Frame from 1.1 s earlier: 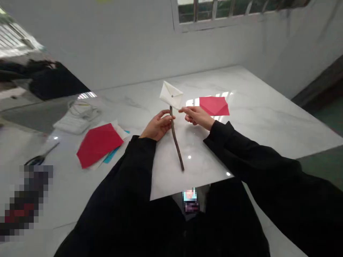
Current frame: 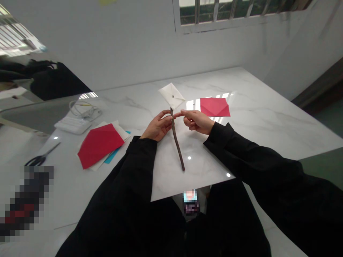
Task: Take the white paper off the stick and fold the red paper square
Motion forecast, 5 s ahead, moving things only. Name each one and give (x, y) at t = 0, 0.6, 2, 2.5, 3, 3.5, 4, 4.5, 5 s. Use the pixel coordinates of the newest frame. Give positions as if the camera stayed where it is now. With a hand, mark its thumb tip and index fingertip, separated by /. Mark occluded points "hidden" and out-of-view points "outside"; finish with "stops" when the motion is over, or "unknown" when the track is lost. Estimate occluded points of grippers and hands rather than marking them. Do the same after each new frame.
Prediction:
white folded paper: (172, 96) (172, 96) (175, 95) (175, 97) (179, 100) (176, 96) (156, 94) (152, 103) (154, 107)
brown wooden stick: (176, 139) (176, 140) (173, 141) (173, 142) (167, 144) (166, 141) (179, 129) (181, 135) (182, 140)
small metal thumbtack: (173, 96) (173, 97) (176, 96) (176, 97) (180, 101) (177, 98) (157, 95) (153, 103) (155, 107)
left hand: (174, 118)/(171, 113) (174, 118)/(171, 113) (173, 118)/(171, 114) (173, 119)/(172, 114) (173, 121)/(172, 116) (171, 119)/(171, 114) (167, 113)/(163, 105) (153, 107)/(153, 109) (153, 106)/(154, 108)
right hand: (180, 109)/(176, 115) (181, 111)/(177, 112) (191, 97)/(189, 112) (190, 99)/(190, 115) (194, 96)/(192, 102) (190, 99)/(193, 119) (175, 129)/(177, 136) (177, 137)/(181, 143) (180, 143)/(181, 147)

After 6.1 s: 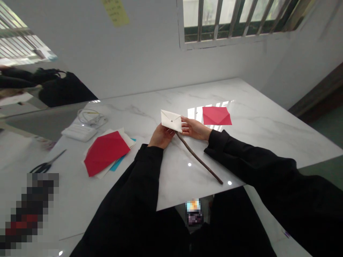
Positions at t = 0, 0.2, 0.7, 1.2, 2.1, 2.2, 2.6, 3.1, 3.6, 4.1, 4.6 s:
white folded paper: (171, 121) (173, 122) (177, 124) (176, 124) (176, 125) (176, 125) (176, 124) (177, 124) (180, 122) (181, 121) (181, 125)
brown wooden stick: (196, 156) (197, 159) (192, 166) (192, 167) (190, 168) (190, 168) (189, 170) (186, 168) (179, 159) stops
small metal thumbtack: (172, 121) (174, 122) (177, 124) (177, 125) (177, 125) (177, 125) (177, 125) (178, 124) (181, 122) (182, 120) (180, 124)
left hand: (170, 119)/(171, 115) (172, 121)/(173, 117) (176, 125)/(176, 122) (176, 123)/(178, 122) (176, 124)/(178, 123) (176, 124)/(178, 123) (176, 123)/(179, 121) (176, 123)/(177, 123) (170, 126)/(169, 123) (166, 122)/(167, 117) (181, 125)/(182, 121)
right hand: (179, 117)/(178, 122) (177, 121)/(176, 122) (179, 128)/(177, 125) (179, 127)/(178, 124) (179, 128)/(178, 125) (180, 128)/(178, 125) (179, 128)/(178, 125) (180, 127)/(178, 124) (184, 126)/(182, 120) (186, 125)/(185, 119) (183, 127)/(182, 120)

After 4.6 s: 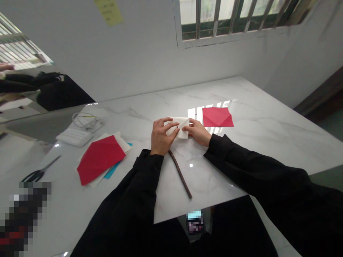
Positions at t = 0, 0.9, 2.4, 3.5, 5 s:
white folded paper: (180, 128) (180, 128) (179, 141) (176, 131) (171, 126)
small metal thumbtack: (178, 127) hidden (178, 125) (192, 116) hidden
left hand: (179, 128)/(180, 124) (178, 130)/(177, 130) (179, 124)/(177, 123) (181, 137)/(177, 120) (167, 118)/(164, 117)
right hand: (182, 130)/(180, 123) (179, 131)/(178, 125) (177, 127)/(178, 128) (195, 117)/(192, 119) (180, 121)/(184, 126)

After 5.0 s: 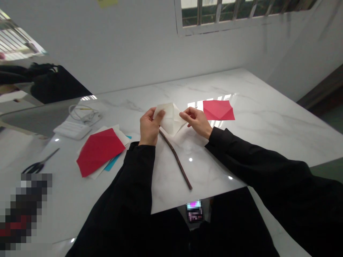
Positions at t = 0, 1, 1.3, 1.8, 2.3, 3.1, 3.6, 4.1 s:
white folded paper: (170, 119) (173, 119) (172, 118) (180, 116) (181, 114) (181, 116) (177, 113) (175, 113)
left hand: (165, 110)/(163, 110) (167, 115)/(162, 108) (169, 117)/(166, 108) (172, 128)/(172, 113) (169, 116)/(161, 105) (169, 113)/(172, 112) (166, 114)/(164, 108) (163, 113)/(162, 109)
right hand: (180, 113)/(184, 118) (178, 126)/(177, 105) (183, 115)/(180, 105) (190, 102)/(190, 107) (190, 103)/(192, 91) (194, 103)/(188, 106) (181, 116)/(179, 111) (183, 112)/(182, 112)

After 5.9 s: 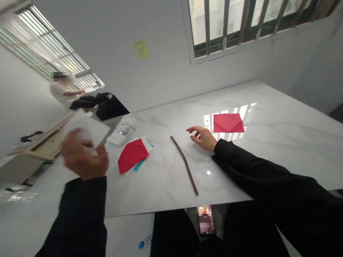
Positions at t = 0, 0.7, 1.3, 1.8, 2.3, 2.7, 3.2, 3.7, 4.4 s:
white folded paper: (86, 130) (130, 151) stops
creased red paper square: (228, 123) (228, 123) (228, 123) (228, 123) (226, 122) (222, 120) (227, 98) (195, 120) (187, 127)
left hand: (105, 147)/(98, 134) (145, 159)/(140, 149) (165, 125)/(166, 127) (169, 133)/(169, 135) (167, 133)/(169, 135) (168, 133)/(169, 135) (169, 132)/(170, 135) (173, 132)/(181, 127) (167, 126)/(176, 126)
right hand: (192, 137)/(187, 132) (191, 142)/(185, 140) (193, 138)/(189, 138) (195, 132)/(192, 131) (217, 131)/(219, 114) (222, 127)/(223, 114) (233, 106)/(233, 99) (198, 127)/(200, 123) (198, 133)/(196, 129)

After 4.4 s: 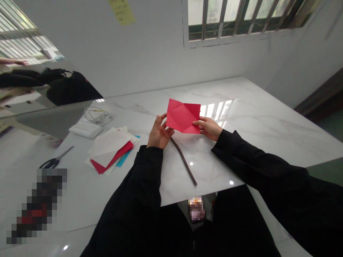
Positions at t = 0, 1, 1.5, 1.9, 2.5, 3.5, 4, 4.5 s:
creased red paper square: (183, 116) (186, 117) (184, 120) (181, 121) (182, 119) (180, 121) (180, 125) (181, 126)
left hand: (160, 114)/(168, 115) (162, 117)/(167, 112) (168, 118)/(171, 114) (164, 116)/(163, 117) (172, 120)/(173, 115) (171, 118)/(171, 118) (176, 120)/(173, 117) unknown
right hand: (192, 124)/(190, 120) (191, 123)/(191, 121) (190, 125)/(189, 124) (189, 127)/(187, 126) (189, 125)/(188, 126) (192, 115)/(185, 125) (186, 127)/(183, 126) (187, 125)/(185, 124)

